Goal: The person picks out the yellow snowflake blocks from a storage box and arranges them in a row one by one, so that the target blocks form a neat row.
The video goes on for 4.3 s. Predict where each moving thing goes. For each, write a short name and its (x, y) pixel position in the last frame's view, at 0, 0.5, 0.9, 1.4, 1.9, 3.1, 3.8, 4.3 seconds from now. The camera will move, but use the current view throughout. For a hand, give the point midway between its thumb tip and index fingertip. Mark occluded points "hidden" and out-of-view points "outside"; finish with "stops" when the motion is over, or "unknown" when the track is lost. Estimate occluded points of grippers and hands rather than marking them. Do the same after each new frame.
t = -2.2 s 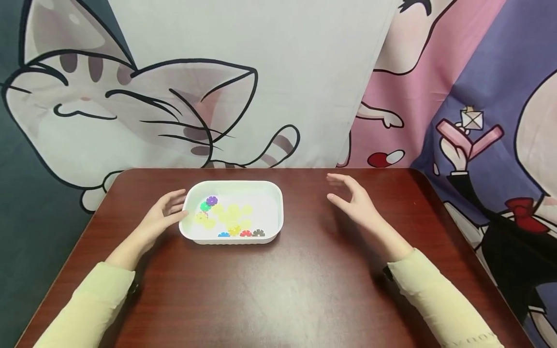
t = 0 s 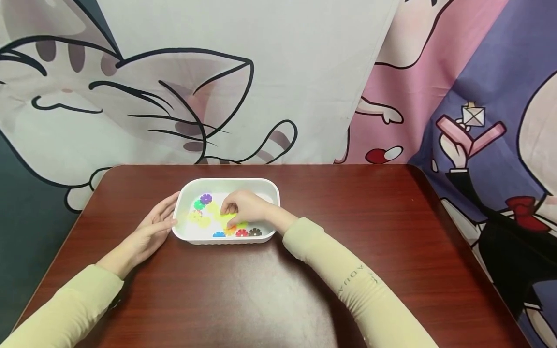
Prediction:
yellow snowflake block: (226, 220) (227, 221) (227, 219) (227, 216) (231, 205) (289, 194) (296, 206) (296, 208)
right hand: (223, 222) (224, 225) (225, 219) (223, 216) (228, 202) (289, 191) (294, 203) (294, 206)

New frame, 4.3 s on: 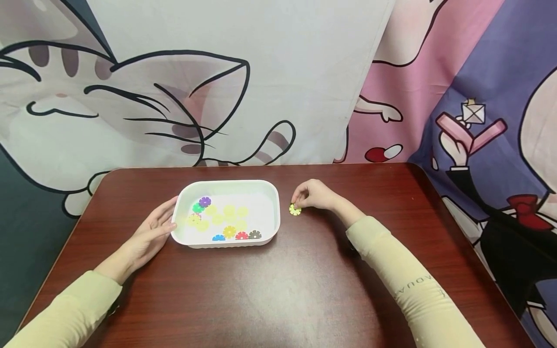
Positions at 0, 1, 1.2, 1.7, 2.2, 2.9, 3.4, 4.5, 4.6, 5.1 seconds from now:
right hand: (294, 207) (287, 189) (281, 185) (264, 186) (239, 195) (224, 206) (224, 208) (223, 210) (223, 210) (225, 202)

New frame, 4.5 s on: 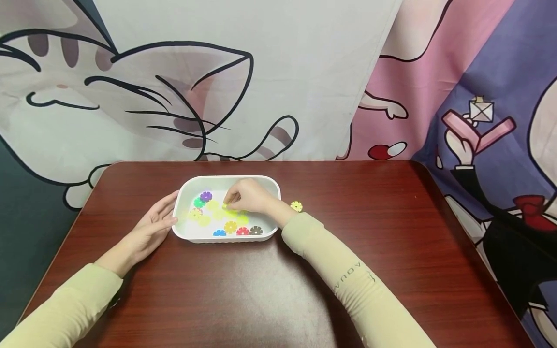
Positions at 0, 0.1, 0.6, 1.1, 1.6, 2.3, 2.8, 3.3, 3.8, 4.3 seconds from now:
yellow snowflake block: (228, 206) (228, 206) (228, 201) (236, 184) (274, 176) (305, 196) (309, 202) (309, 205) stops
right hand: (224, 206) (224, 205) (226, 198) (237, 179) (275, 171) (305, 191) (310, 198) (309, 201) stops

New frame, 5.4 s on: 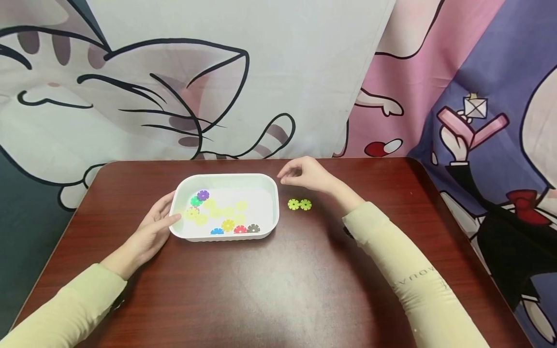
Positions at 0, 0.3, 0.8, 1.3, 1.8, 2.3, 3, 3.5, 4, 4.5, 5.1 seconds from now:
yellow snowflake block: (242, 206) (242, 206) (242, 206) (242, 206) (242, 206) (242, 206) (240, 206) (240, 207) (238, 204) (242, 197) (272, 183)
right hand: (280, 180) (263, 181) (240, 194) (237, 202) (237, 207) (239, 207) (239, 210) (238, 208) (234, 202) (238, 193) (269, 179)

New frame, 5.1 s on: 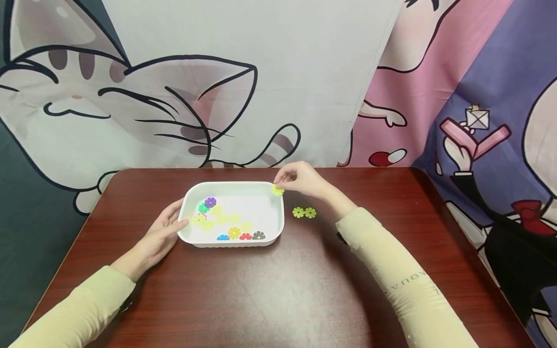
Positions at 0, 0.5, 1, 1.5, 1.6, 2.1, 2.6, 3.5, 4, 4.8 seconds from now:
yellow snowflake block: (278, 189) (305, 192) (320, 201) (322, 211) stops
right hand: (275, 186) (304, 188) (319, 199) (322, 208) (322, 208) (322, 210) (321, 209) (311, 192) (287, 193) (248, 205)

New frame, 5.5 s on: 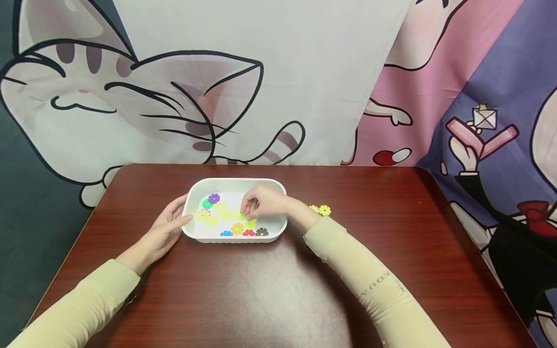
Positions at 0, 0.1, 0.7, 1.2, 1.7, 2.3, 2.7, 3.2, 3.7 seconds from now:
yellow snowflake block: (250, 223) (250, 223) (250, 223) (247, 223) (246, 222) (247, 219) (253, 209) (275, 196) (299, 194)
right hand: (244, 217) (245, 219) (246, 224) (245, 225) (245, 224) (243, 217) (249, 206) (271, 194) (296, 192)

